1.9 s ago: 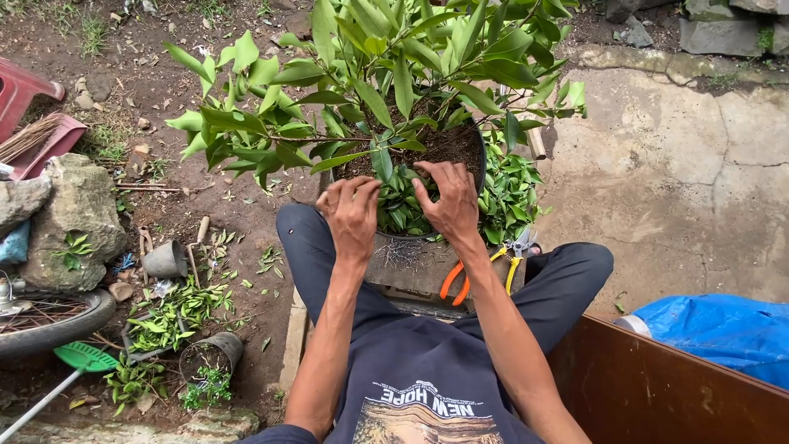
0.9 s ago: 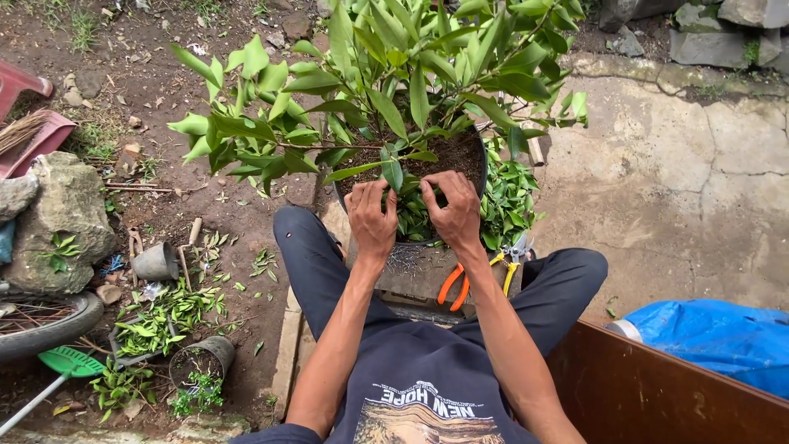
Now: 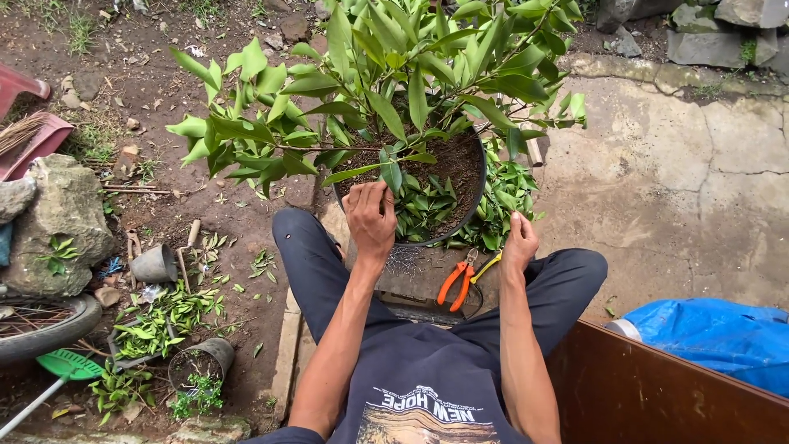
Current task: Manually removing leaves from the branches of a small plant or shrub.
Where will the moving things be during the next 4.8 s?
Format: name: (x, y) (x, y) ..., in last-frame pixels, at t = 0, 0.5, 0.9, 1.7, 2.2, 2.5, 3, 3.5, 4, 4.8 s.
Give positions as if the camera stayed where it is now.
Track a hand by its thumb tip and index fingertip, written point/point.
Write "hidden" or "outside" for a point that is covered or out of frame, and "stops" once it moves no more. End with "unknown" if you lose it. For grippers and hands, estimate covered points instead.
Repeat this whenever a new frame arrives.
right hand: (514, 213)/(515, 210) (493, 216)/(496, 208) (486, 199)/(484, 188) (417, 188)/(425, 176) (421, 186)/(427, 184) (424, 183)/(430, 185) (429, 183)/(431, 181) (429, 181)/(431, 178) (418, 190)/(424, 181) (432, 182)/(433, 179)

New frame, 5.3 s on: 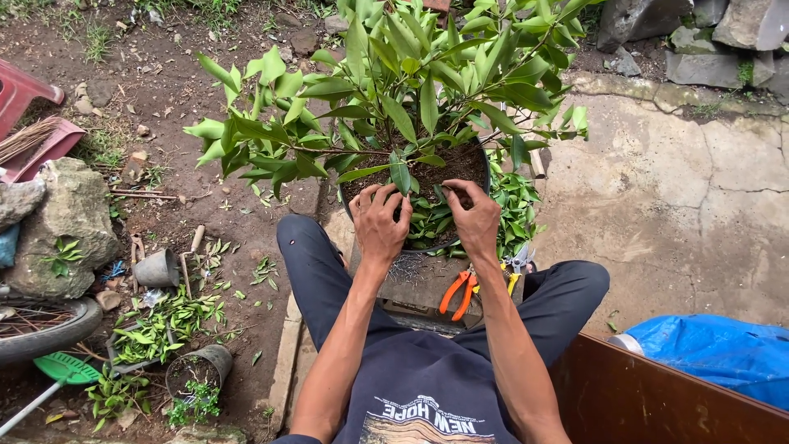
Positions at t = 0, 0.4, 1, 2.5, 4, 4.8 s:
left hand: (404, 198)/(404, 200) (404, 198)/(404, 201) (405, 196)/(403, 202) (385, 220)/(381, 211) (388, 200)/(399, 195) (393, 199)/(398, 195)
right hand: (448, 194)/(447, 185) (507, 199)/(515, 192) (495, 213)/(503, 193) (409, 204)/(406, 195) (410, 208)/(409, 204) (420, 199)/(417, 197)

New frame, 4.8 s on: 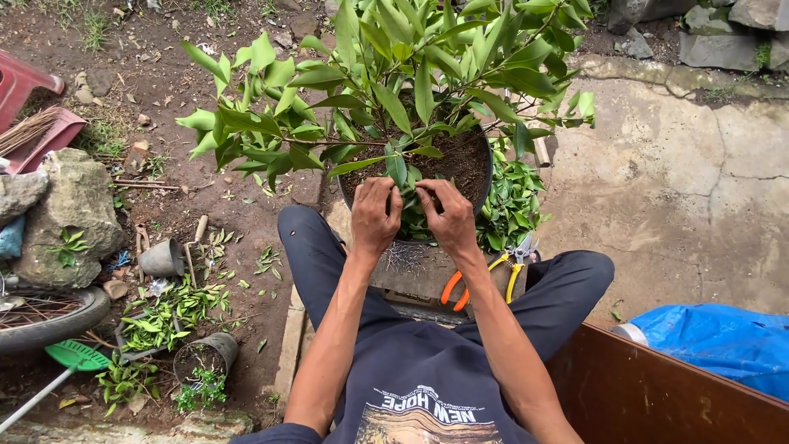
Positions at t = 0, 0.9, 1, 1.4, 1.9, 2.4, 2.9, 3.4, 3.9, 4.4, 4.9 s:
left hand: (392, 190)/(398, 186) (415, 210)/(412, 193) (413, 206)/(409, 191) (414, 198)/(409, 192) (394, 201)/(416, 201) (397, 197)/(412, 191) (391, 196)/(408, 192) (386, 177)/(391, 163) (380, 179)/(384, 161) (387, 199)/(378, 186) (394, 185)/(390, 181)
right hand: (419, 190)/(416, 188) (421, 193)/(416, 191) (420, 193)/(416, 192) (463, 193)/(460, 188) (516, 206)/(519, 203) (507, 194)/(509, 181) (406, 209)/(406, 184) (404, 202)/(403, 193) (405, 199)/(404, 193) (412, 185)/(415, 174) (412, 188)/(413, 184)

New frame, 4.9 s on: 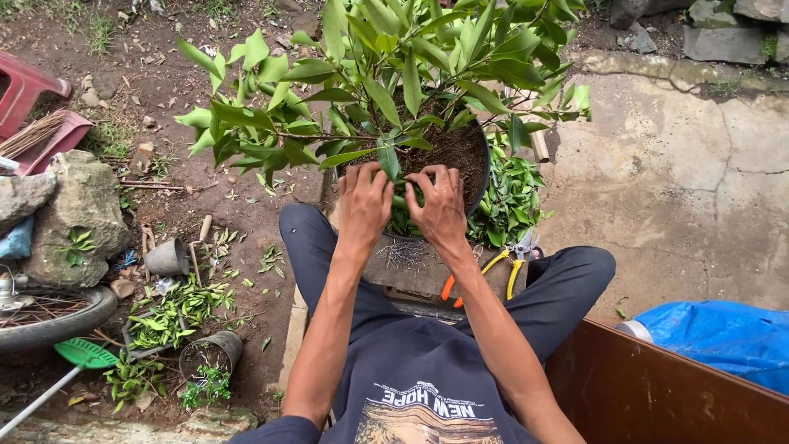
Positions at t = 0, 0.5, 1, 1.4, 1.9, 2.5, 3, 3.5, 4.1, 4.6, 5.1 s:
thin short twig: hidden hidden hidden hidden hidden (407, 182) (452, 180) hidden hidden hidden hidden
left hand: (391, 181)/(387, 178) (405, 152)/(400, 171) (403, 160)/(397, 168) (394, 192)/(389, 189) (391, 208)/(380, 188) (386, 175)/(387, 175) (399, 176)/(391, 182) (395, 175)/(392, 175) (397, 176)/(395, 173) (414, 211)/(408, 186) (409, 197)/(406, 181)
right hand: (410, 184)/(410, 180) (418, 182)/(416, 179) (419, 182)/(417, 179) (410, 182)/(414, 174) (406, 186)/(405, 184) (415, 186)/(412, 183) (460, 186)/(457, 183) (503, 207)/(506, 203) (418, 220)/(432, 194) (434, 194)/(438, 180) (435, 205)/(441, 195)

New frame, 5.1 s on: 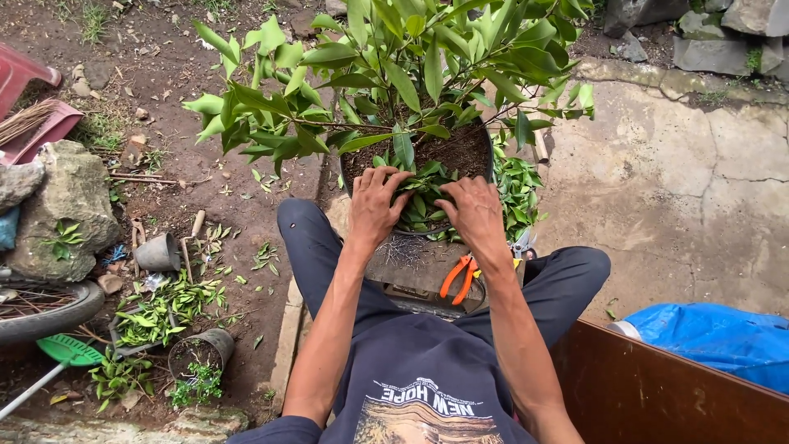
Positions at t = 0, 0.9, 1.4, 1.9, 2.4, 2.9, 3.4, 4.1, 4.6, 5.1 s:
right hand: (438, 202)/(444, 192) (517, 186)/(518, 185) (512, 187)/(512, 180) (433, 186)/(435, 168) (433, 175)/(432, 168) (415, 179)/(412, 176) (418, 181)/(411, 177) (436, 171)/(431, 164) (522, 178)/(525, 174) (514, 169)/(515, 161)

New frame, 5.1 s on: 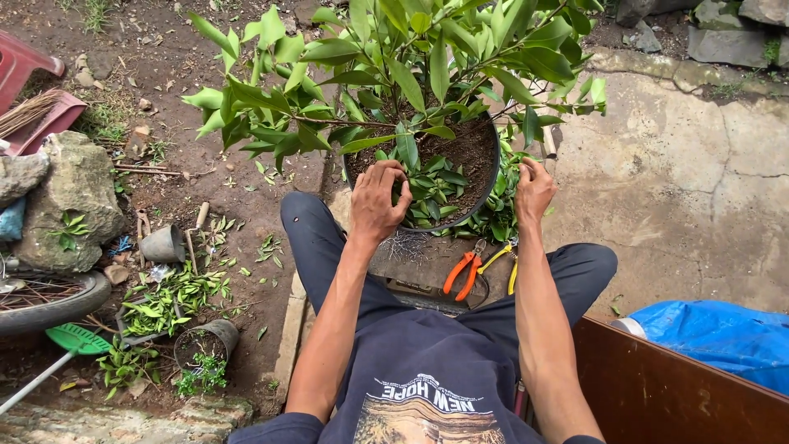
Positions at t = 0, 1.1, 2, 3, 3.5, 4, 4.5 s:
small dark green leaf: hidden (437, 163) (437, 163) (439, 160) (441, 156) (445, 156) (544, 188)
left hand: (404, 183)/(402, 183) (394, 209)/(374, 189) (394, 191)/(394, 192) (385, 165)/(382, 169) (386, 168)/(377, 158) (424, 188)/(408, 163) (427, 193)/(416, 171)
right hand: (521, 165)/(522, 157) (414, 187)/(414, 181) (413, 188)/(417, 174) (437, 171)/(438, 175) (440, 167)/(440, 168) (442, 164)/(441, 167) (525, 192)/(527, 190)

